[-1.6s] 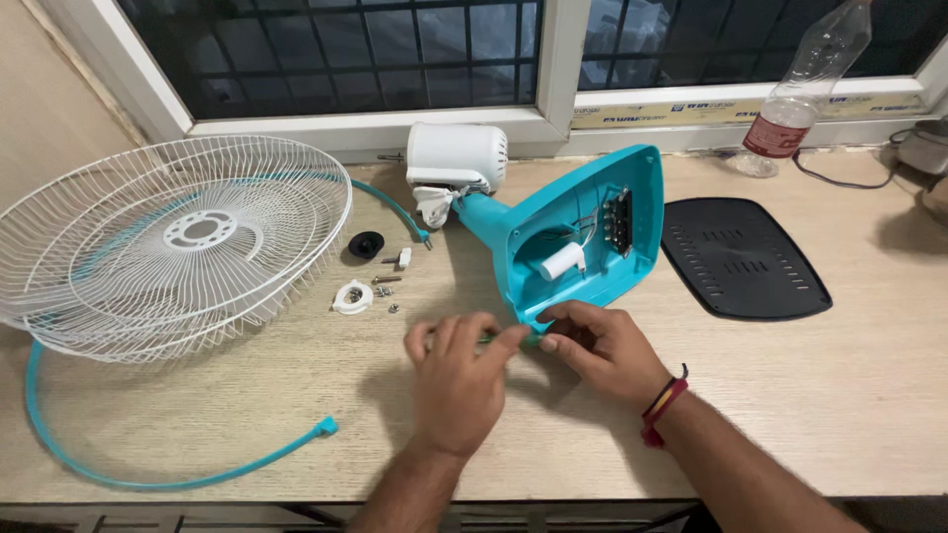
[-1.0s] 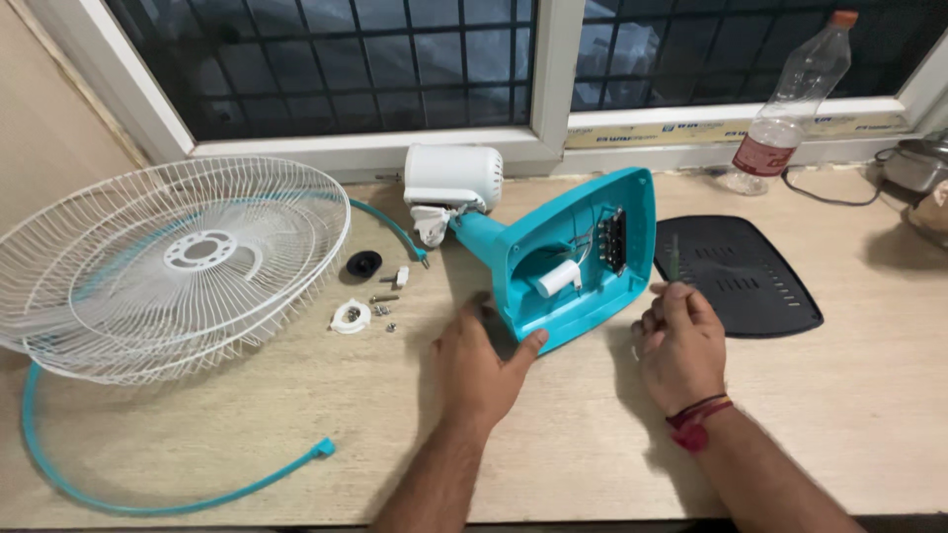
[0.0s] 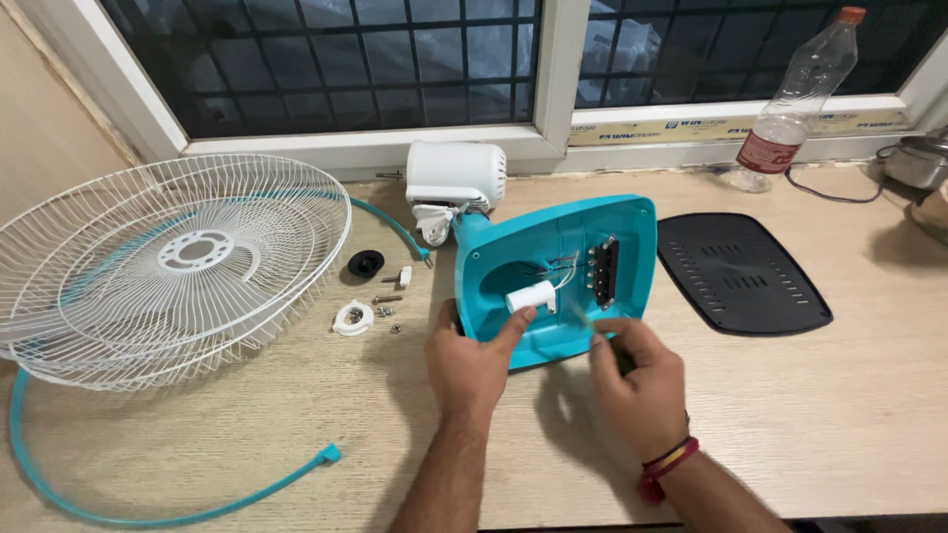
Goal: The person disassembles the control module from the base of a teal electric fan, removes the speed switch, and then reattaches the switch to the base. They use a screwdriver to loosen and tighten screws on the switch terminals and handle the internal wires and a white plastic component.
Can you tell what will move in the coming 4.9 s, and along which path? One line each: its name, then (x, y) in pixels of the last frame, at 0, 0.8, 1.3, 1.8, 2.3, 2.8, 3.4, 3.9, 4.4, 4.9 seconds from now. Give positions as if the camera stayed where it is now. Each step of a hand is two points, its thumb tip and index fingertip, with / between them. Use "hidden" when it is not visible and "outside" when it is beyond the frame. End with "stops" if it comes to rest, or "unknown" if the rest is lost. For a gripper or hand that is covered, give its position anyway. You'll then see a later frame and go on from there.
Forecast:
green-handled screwdriver: (598, 335) (655, 300) (626, 315) (639, 346) (632, 370) (608, 380) (604, 381) (609, 380) (596, 356) (585, 360)
left hand: (529, 312)/(491, 309) (489, 300)/(448, 276) (517, 323)/(478, 278) (534, 338)/(497, 298) (537, 348)/(514, 309) stops
right hand: (597, 343)/(595, 336) (638, 306)/(653, 303) (617, 315)/(622, 325) (633, 345)/(628, 340) (627, 364)/(620, 368) (601, 379)/(598, 376) (597, 382)/(594, 379) (601, 367)/(598, 383) (588, 343)/(594, 361) (580, 367)/(583, 366)

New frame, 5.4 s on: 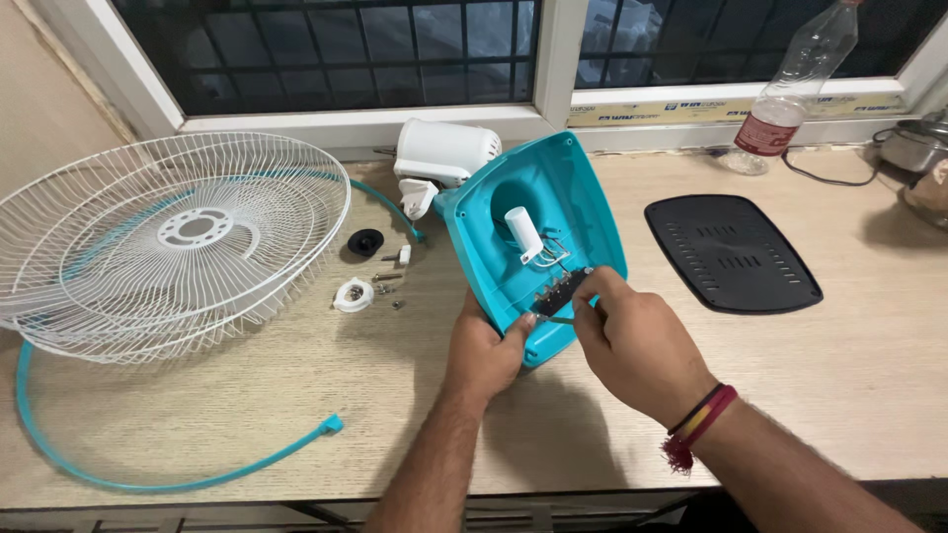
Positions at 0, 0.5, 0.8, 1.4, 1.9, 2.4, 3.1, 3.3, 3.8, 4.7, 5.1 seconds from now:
green-handled screwdriver: (576, 321) (569, 326) (577, 329) (588, 333) (656, 300) stops
right hand: (578, 310)/(584, 298) (575, 331)/(574, 317) (564, 333)/(577, 322) (590, 345)/(578, 335) (654, 315)/(653, 293) (541, 333)/(548, 321) stops

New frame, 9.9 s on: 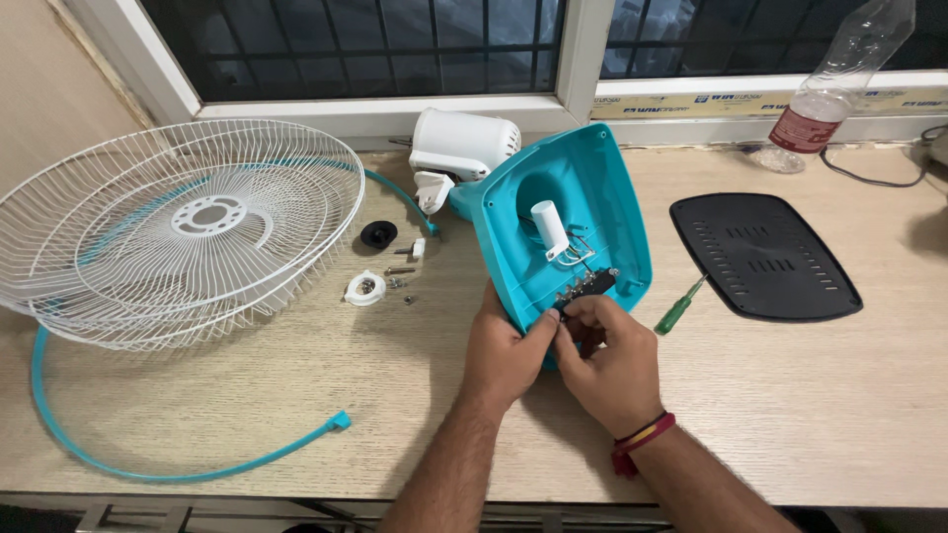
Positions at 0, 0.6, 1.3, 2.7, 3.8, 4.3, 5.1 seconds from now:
small metal screw: (563, 315) (562, 316) (558, 319) (559, 318) (609, 297) (509, 317) (382, 292)
left hand: (553, 311)/(527, 266) (552, 311)/(524, 267) (549, 311)/(524, 267) (546, 311)/(521, 264) (557, 294)/(534, 269) (516, 316)/(509, 311) (381, 301)/(379, 295)
right hand: (555, 328)/(568, 315) (553, 328)/(567, 312) (552, 328)/(562, 319) (557, 333)/(565, 318) (608, 302)/(606, 295) (546, 351)/(541, 376) (479, 301)/(471, 319)

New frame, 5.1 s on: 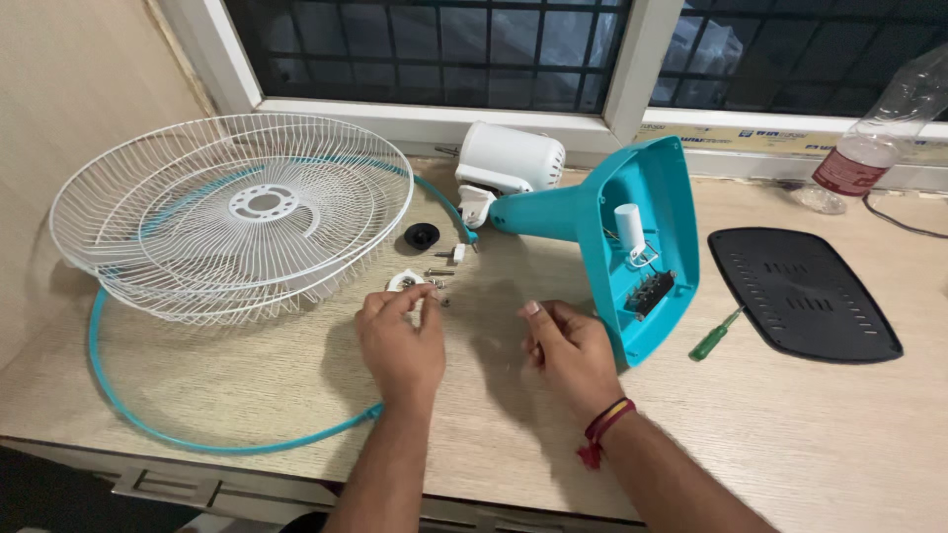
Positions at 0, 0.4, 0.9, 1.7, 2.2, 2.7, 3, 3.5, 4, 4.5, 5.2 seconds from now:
teal fan base with white motor: (622, 241) (622, 241) (622, 241) (622, 241) (628, 245) (628, 250) (612, 252) (611, 253) (606, 251) stops
green-handled screwdriver: (715, 333) (715, 333) (715, 333) (708, 349) (737, 328) (743, 313) (712, 315) (722, 322) (718, 328) (722, 327) (718, 315)
left hand: (434, 299)/(432, 294) (438, 298)/(434, 296) (430, 298)/(428, 296) (541, 312)/(523, 318) (632, 336)/(611, 304) (610, 319)/(605, 292) (594, 326)/(591, 287) (588, 323)/(590, 300) (587, 327)/(592, 305) stops
right hand: (529, 309)/(518, 326) (521, 311)/(516, 321) (520, 314)/(516, 320) (716, 326)/(716, 315) (721, 327)/(737, 316) (735, 317)/(724, 304) (707, 325)/(706, 307) (717, 324)/(719, 327) (712, 327)/(717, 329) (714, 324)/(718, 325) (719, 312)/(718, 316)

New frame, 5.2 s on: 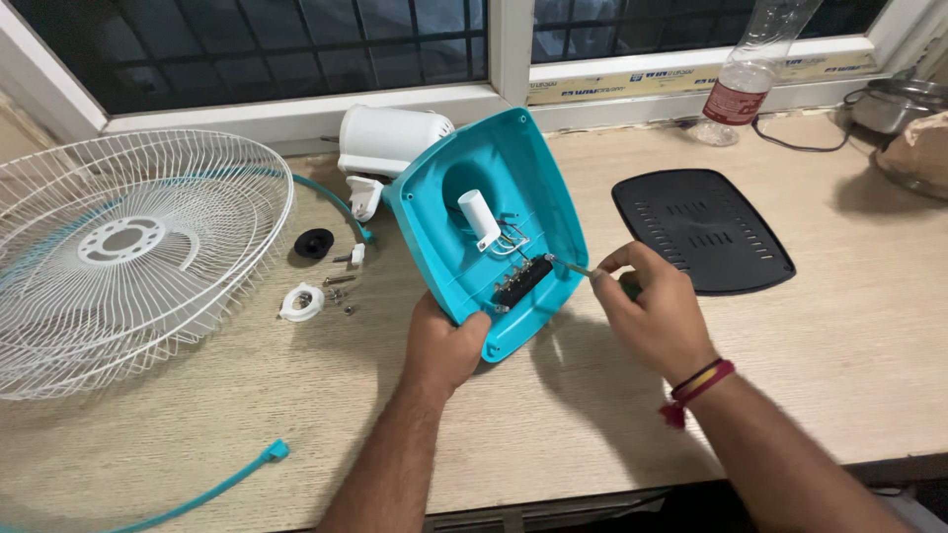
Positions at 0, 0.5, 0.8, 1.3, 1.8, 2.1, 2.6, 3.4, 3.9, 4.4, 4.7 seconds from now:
green-handled screwdriver: (601, 277) (599, 265) (604, 263) (587, 257) (580, 256) (587, 251) (613, 234) (620, 255) stops
right hand: (602, 274)/(603, 277) (600, 260)/(596, 282) (605, 246)/(590, 279) (592, 261)/(577, 255) (581, 261)/(574, 261) (586, 237)/(597, 241) (620, 210)/(612, 218) (560, 267)/(568, 262) (553, 260)/(561, 263) (553, 264)/(561, 261) (556, 266)/(562, 252)

